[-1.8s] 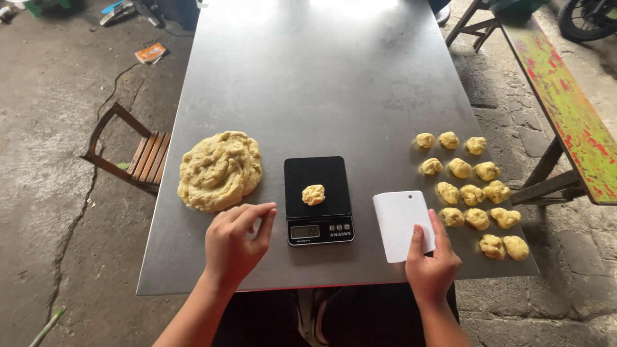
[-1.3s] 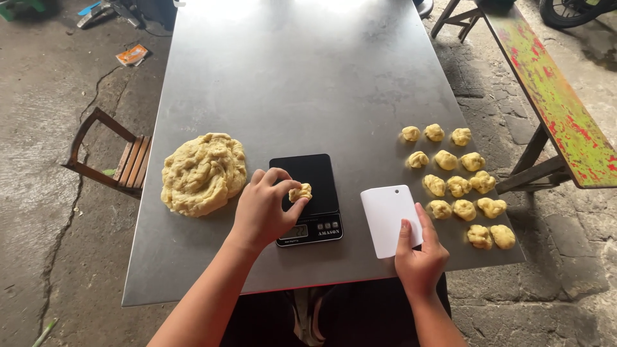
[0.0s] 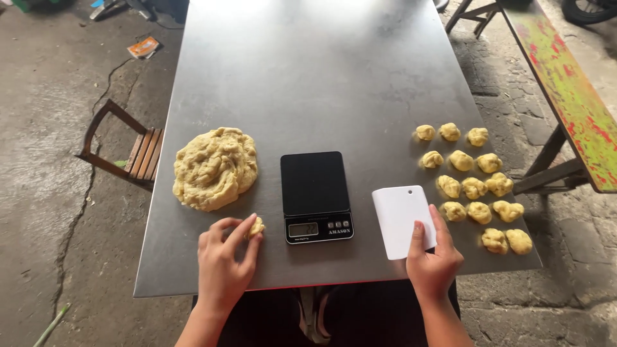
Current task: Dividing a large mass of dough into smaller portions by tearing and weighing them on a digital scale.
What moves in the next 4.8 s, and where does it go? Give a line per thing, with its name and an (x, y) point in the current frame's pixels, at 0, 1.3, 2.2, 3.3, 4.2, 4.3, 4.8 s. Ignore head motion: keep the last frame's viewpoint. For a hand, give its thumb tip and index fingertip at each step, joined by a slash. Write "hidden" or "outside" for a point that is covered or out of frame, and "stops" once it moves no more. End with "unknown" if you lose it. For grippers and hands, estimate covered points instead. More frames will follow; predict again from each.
small yellow dough ball: (255, 227) (251, 236) (253, 238) hidden (265, 246) (269, 251) (315, 184)
left hand: (257, 237)/(254, 217) (272, 263)/(250, 224) (282, 262)/(249, 218) (301, 260)/(265, 213) (266, 263)/(264, 246) (266, 262)/(268, 251) (313, 194)/(313, 184)

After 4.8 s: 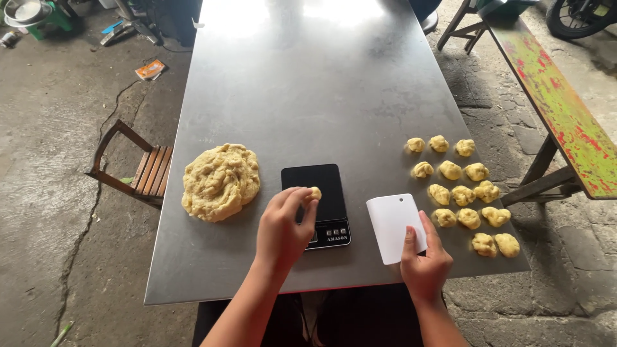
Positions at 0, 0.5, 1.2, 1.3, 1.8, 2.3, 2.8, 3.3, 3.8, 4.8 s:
white plastic dough scraper: (396, 227) (395, 227) (395, 227) (394, 227) (397, 225) (397, 225) (395, 226) (386, 227) (376, 218) (350, 149)
left hand: (311, 202)/(311, 193) (219, 265)/(207, 250) (223, 266)/(199, 245) (224, 265)/(199, 246) (223, 261)/(200, 242) (231, 253)/(194, 224) (233, 252)/(201, 226) (228, 250)/(205, 231) (227, 248)/(208, 231) (225, 249)/(210, 235)
right hand: (412, 230)/(422, 215) (410, 229)/(422, 216) (404, 229)/(421, 215) (404, 229)/(421, 214) (406, 227)/(426, 214) (408, 226)/(426, 215) (403, 227)/(423, 214) (392, 228)/(418, 210) (382, 212)/(398, 198) (324, 181)/(330, 163)

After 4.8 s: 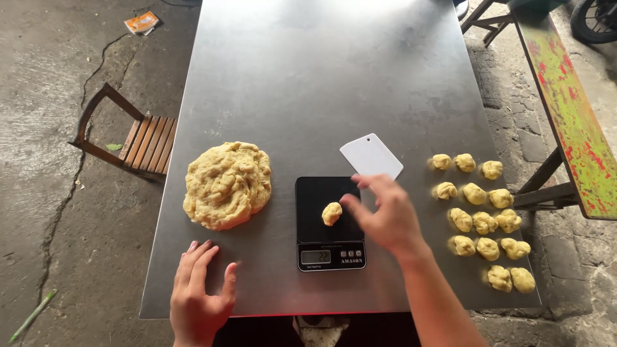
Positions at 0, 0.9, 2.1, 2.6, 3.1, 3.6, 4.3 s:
white plastic dough scraper: (371, 159) (371, 159) (371, 159) (371, 159) (379, 165) (387, 166) (391, 168)
small yellow dough ball: (332, 213) (385, 228) (473, 274) stops
left hand: (230, 265)/(215, 249) (227, 263)/(215, 250) (224, 254)/(190, 241) (222, 237)/(183, 214) (214, 230)/(196, 206) (202, 234)/(202, 223) (204, 238)/(203, 235)
right hand: (345, 200)/(352, 179) (385, 231)/(392, 222) (470, 272)/(492, 263) (379, 182)/(413, 161) (365, 187)/(401, 159) (370, 187)/(414, 164) (376, 186)/(416, 166)

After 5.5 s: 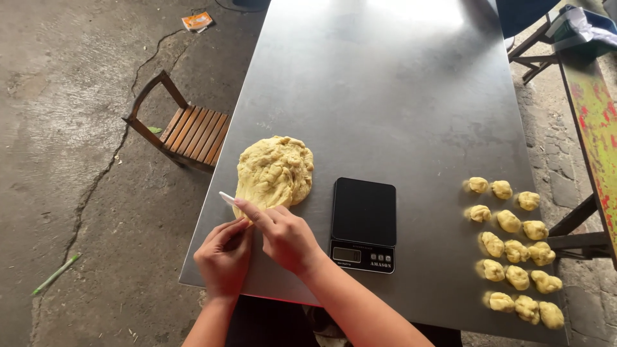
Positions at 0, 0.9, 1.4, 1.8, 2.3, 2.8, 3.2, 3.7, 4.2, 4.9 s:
white plastic dough scraper: (241, 205) (332, 274) (447, 256) (440, 251) (436, 248) (433, 248) (432, 248) (431, 247) (433, 247) (432, 241)
small yellow dough ball: hidden (243, 233) (255, 228) (292, 262) (298, 267) (300, 266) (289, 264) (291, 269) (382, 208) (370, 214)
left hand: (248, 226)/(246, 223) (247, 244)/(244, 242) (253, 235)/(253, 228) (296, 273)/(295, 269) (300, 296)/(305, 269) (338, 319)/(304, 268) (302, 279)/(285, 245) (287, 277)/(294, 261) (383, 208)/(383, 206) (243, 239)/(229, 225)
right hand: (264, 221)/(240, 203) (347, 294)/(353, 270) (444, 272)/(482, 259) (440, 266)/(472, 252) (436, 261)/(467, 247) (433, 261)/(464, 246) (433, 261)/(463, 245) (431, 260)/(461, 245) (433, 260)/(463, 244) (433, 254)/(462, 239)

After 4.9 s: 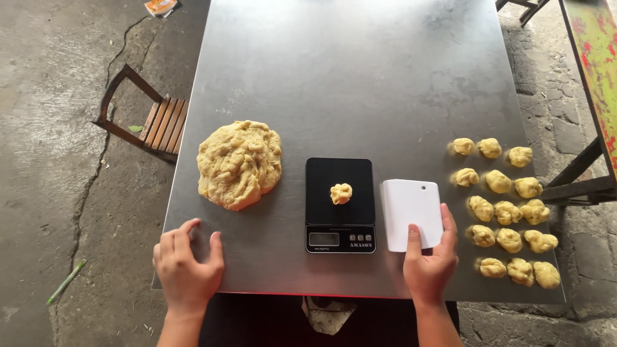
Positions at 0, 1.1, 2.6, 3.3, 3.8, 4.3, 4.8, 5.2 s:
white plastic dough scraper: (412, 215) (413, 215) (209, 213) (401, 234) (428, 241) (424, 242) stops
small yellow dough ball: (340, 194) (340, 194) (340, 194) (340, 194) (349, 192) (272, 233) (267, 241) (270, 240)
left hand: (214, 235)/(197, 223) (233, 218)/(226, 207) (227, 223)/(231, 226) (255, 226)/(251, 225) (364, 208)/(347, 186) (269, 237)/(269, 226) (276, 252)/(257, 228) (282, 251)/(264, 224)
right hand: (415, 227)/(444, 209) (416, 226)/(446, 208) (252, 219)/(216, 210) (405, 253)/(439, 236) (422, 260)/(459, 253) (418, 260)/(457, 253) stops

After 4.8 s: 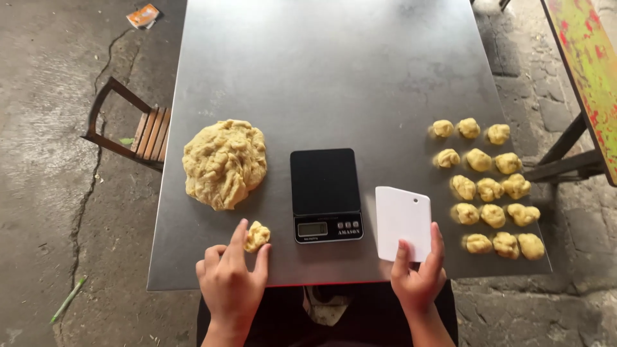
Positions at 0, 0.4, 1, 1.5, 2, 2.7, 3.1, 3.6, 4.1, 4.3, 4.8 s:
white plastic dough scraper: (403, 224) (403, 223) (404, 225) (403, 225) (406, 226) (403, 220) (390, 214) (385, 212) stops
small yellow dough ball: (256, 236) (259, 235) (334, 184) (334, 184) (334, 184) (334, 184) (334, 184) (334, 184) (346, 187) (395, 186) (437, 184)
left hand: (264, 246)/(243, 223) (269, 244)/(250, 219) (320, 201)/(299, 168) (217, 239)/(216, 243) (214, 238)/(213, 245) (212, 239)/(213, 246) (211, 240)/(212, 248) (212, 240)/(213, 249) (209, 243)/(212, 253) stops
right hand: (403, 244)/(436, 230) (403, 243)/(436, 230) (402, 245)/(435, 231) (402, 245)/(436, 235) (407, 242)/(455, 234) (406, 233)/(436, 218) (395, 226)/(419, 212) (346, 201)/(365, 182) (350, 193)/(350, 187) (396, 192)/(403, 184) (446, 187)/(447, 176)

